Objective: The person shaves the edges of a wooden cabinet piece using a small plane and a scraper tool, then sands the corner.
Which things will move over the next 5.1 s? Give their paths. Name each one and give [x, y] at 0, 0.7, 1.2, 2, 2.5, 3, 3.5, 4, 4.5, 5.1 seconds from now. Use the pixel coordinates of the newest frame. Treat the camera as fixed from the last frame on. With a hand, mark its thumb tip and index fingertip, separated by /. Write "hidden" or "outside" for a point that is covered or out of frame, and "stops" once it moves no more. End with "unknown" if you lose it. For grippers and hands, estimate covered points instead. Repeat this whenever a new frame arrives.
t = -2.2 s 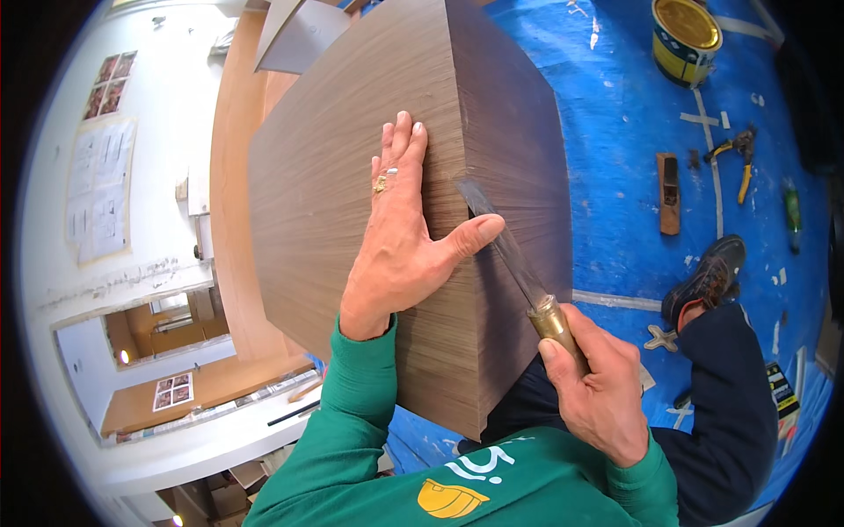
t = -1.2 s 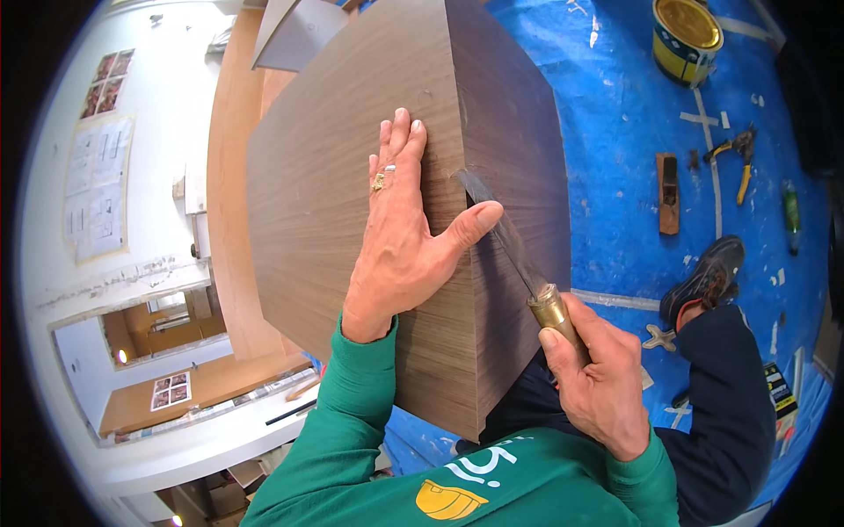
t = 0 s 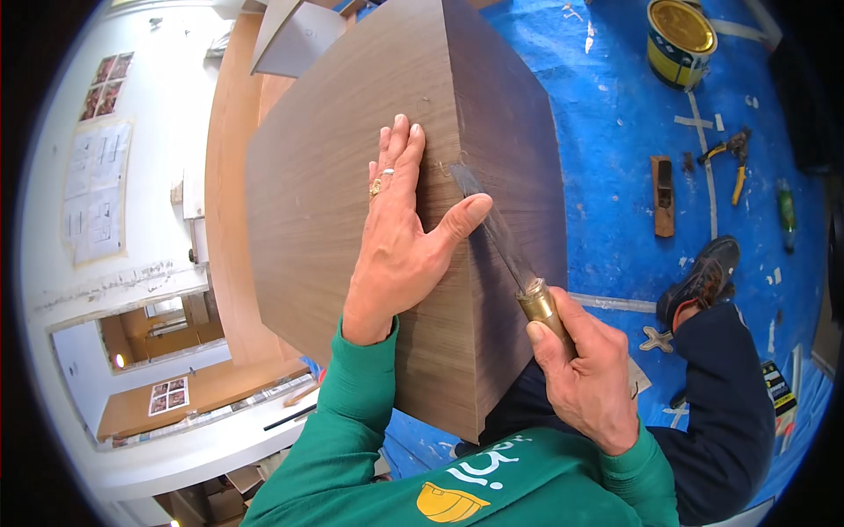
metal scraper with brass-collared handle: [529, 287] [527, 268] [533, 262] [525, 260] [527, 252] [522, 249] [525, 242] [528, 234] [527, 227] [526, 222]
left hand: [486, 205]/[413, 133] [483, 182]/[413, 125] [489, 176]/[414, 117] [482, 175]/[415, 118] [488, 170]/[413, 116] [481, 162]/[410, 112] [485, 157]/[412, 110] [489, 149]/[417, 106] [487, 144]/[414, 99] [482, 139]/[414, 99]
right hand: [532, 331]/[545, 288] [532, 316]/[540, 278] [538, 303]/[544, 270] [532, 301]/[539, 268] [532, 294]/[539, 261] [531, 288]/[535, 259] [533, 282]/[536, 250] [534, 275]/[538, 245] [533, 268]/[537, 238] [532, 265]/[536, 238]

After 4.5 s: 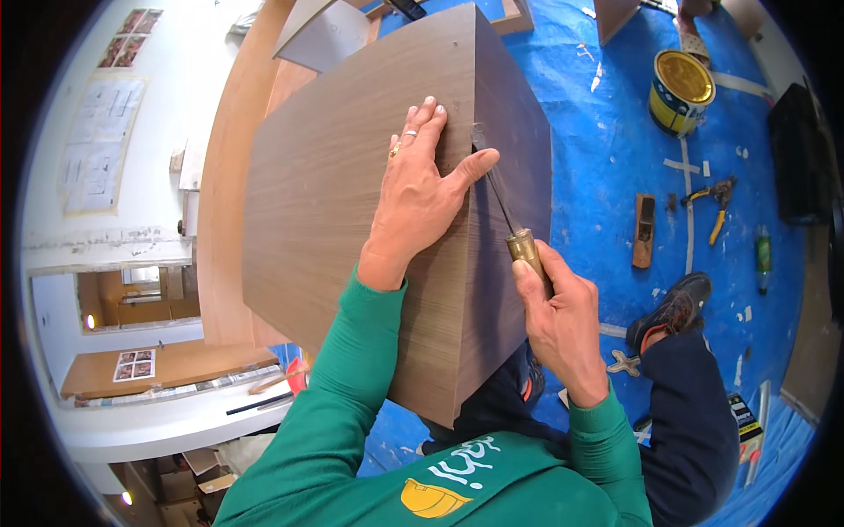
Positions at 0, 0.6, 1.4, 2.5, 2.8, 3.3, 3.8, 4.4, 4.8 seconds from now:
metal scraper with brass-collared handle: [517, 236] [517, 231] [512, 228] [510, 218] [519, 213] [520, 205] [519, 207] [516, 204] [514, 195]
left hand: [493, 160]/[434, 112] [489, 155]/[434, 112] [482, 152]/[430, 106] [486, 142]/[427, 104] [485, 147]/[427, 103] [491, 136]/[429, 100] [481, 131]/[425, 96] [483, 123]/[428, 95] [482, 119]/[424, 91]
right hand: [518, 271]/[524, 247] [518, 268]/[523, 247] [515, 262]/[520, 240] [517, 249]/[520, 232] [523, 247]/[526, 229] [523, 239]/[526, 222] [524, 239]/[528, 222] [521, 233]/[524, 218] [521, 226]/[523, 214]

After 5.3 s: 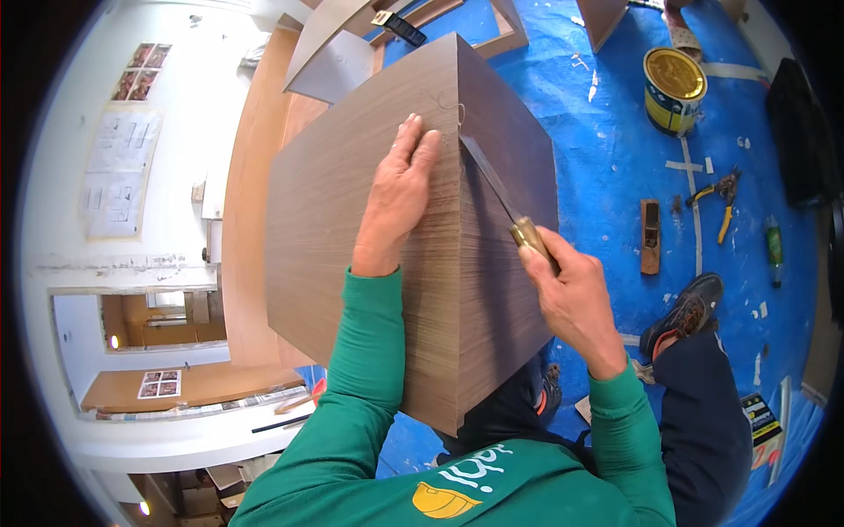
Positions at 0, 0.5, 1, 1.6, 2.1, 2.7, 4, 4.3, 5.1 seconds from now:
metal scraper with brass-collared handle: [518, 223] [603, 207] [658, 287] [651, 385] outside [606, 482] [548, 85] [505, 31] [596, 173]
brown wood-grain cabinet: [415, 229] [415, 229] [415, 229] [415, 229] [415, 229] [415, 229] [411, 225] [419, 236] [416, 256]
left hand: [441, 139]/[421, 122] [467, 168]/[412, 131] [474, 141]/[415, 108] [446, 465]/[449, 459] unknown
right hand: [533, 248]/[533, 239] [603, 238]/[593, 226] [654, 325]/[646, 301] [637, 411]/[634, 393] outside/[620, 522] [593, 522]/[611, 460] [535, 124]/[542, 123] [497, 64]/[497, 58] [567, 191]/[574, 205]

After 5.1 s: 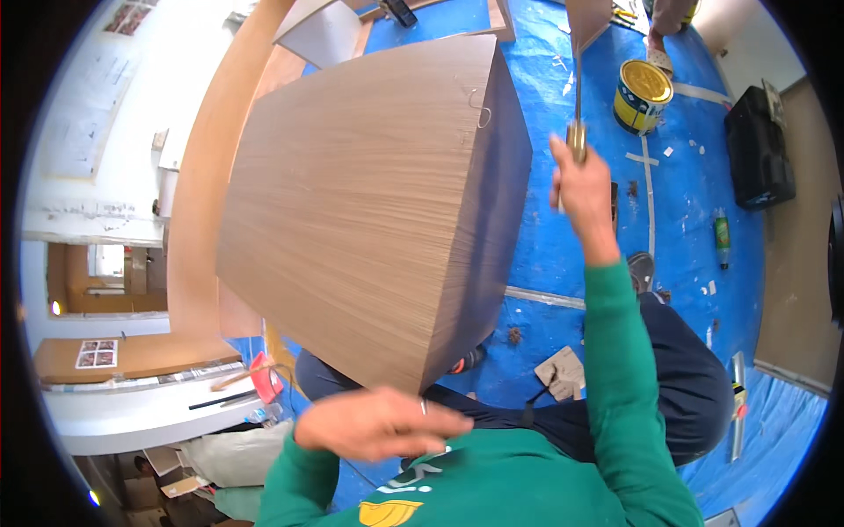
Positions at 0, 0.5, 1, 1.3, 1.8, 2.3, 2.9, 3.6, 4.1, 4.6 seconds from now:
metal scraper with brass-collared handle: [576, 128] [556, 257] [494, 231] [494, 226] [486, 230] [489, 235] [490, 228] [498, 222] [499, 222] [502, 215]
left hand: [440, 435]/[457, 407] [496, 255]/[501, 191] [495, 184]/[437, 114] [493, 165]/[447, 101] [485, 167]/[450, 97] [485, 156]/[453, 94] [488, 152]/[448, 90] [487, 148]/[449, 90] stops
right hand: [552, 138]/[553, 154] [549, 280]/[542, 273] [490, 257]/[487, 261] [487, 253]/[487, 254] [484, 258]/[488, 244] [486, 265]/[490, 248] [486, 258]/[488, 245] [495, 253]/[497, 236] [498, 249]/[500, 235] [502, 242]/[504, 230]

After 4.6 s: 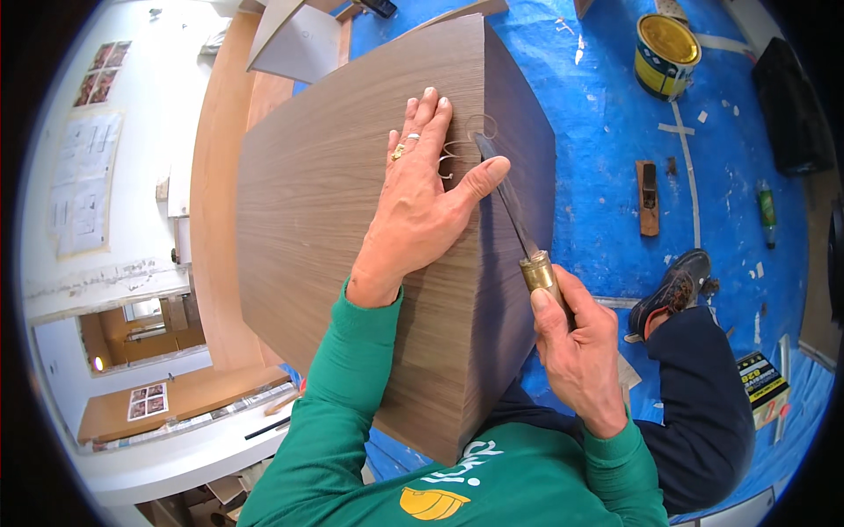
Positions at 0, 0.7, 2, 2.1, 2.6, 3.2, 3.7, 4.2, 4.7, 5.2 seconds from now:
metal scraper with brass-collared handle: [533, 258] [527, 277] [524, 263] [525, 269] [532, 266] [533, 264] [538, 249] [534, 248] [528, 246] [527, 238]
left hand: [501, 168]/[442, 104] [499, 196]/[441, 107] [492, 180]/[442, 104] [492, 184]/[441, 106] [497, 181]/[442, 104] [502, 181]/[445, 106] [503, 171]/[442, 103] [501, 163]/[439, 90] [503, 160]/[436, 93] [500, 156]/[437, 90]
right hand: [535, 297]/[537, 273] [529, 318]/[536, 289] [525, 303]/[531, 275] [528, 306]/[534, 280] [535, 306]/[541, 280] [537, 301]/[540, 276] [543, 291]/[547, 266] [536, 286]/[539, 262] [533, 284]/[537, 261] [531, 276]/[534, 256]

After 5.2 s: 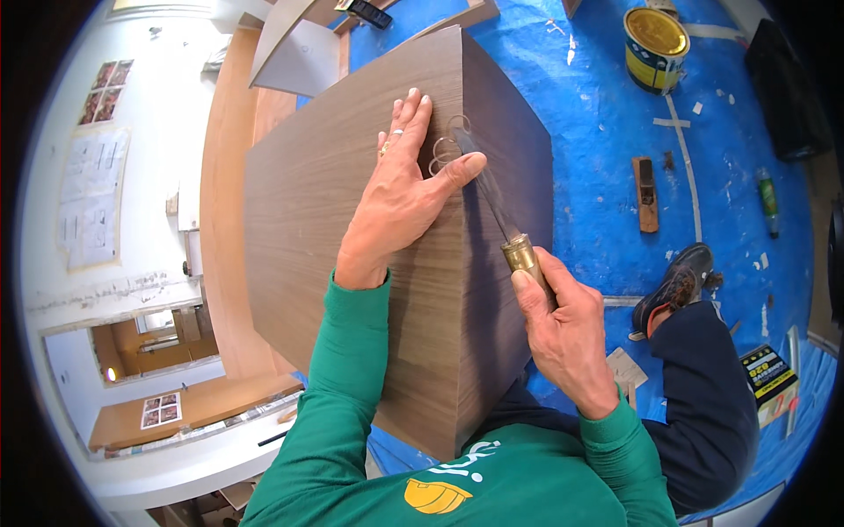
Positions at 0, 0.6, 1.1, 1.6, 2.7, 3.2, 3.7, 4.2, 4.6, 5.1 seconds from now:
metal scraper with brass-collared handle: [514, 241] [517, 235] [512, 229] [516, 225] [515, 212] [519, 205] [517, 206] [515, 200] [518, 192] [518, 190]
left hand: [484, 163]/[424, 103] [486, 159]/[423, 100] [480, 151]/[422, 93] [485, 148]/[425, 90] [484, 137]/[427, 89] [484, 128]/[427, 84] [485, 130]/[426, 82] [483, 125]/[426, 81] [486, 121]/[427, 79] [487, 118]/[429, 75]
right hand: [518, 278]/[522, 257] [521, 269]/[527, 251] [519, 264]/[524, 245] [521, 261]/[523, 245] [523, 248]/[525, 232] [525, 240]/[528, 228] [523, 237]/[528, 225] [523, 233]/[526, 221] [525, 225]/[526, 214] [525, 220]/[526, 214]

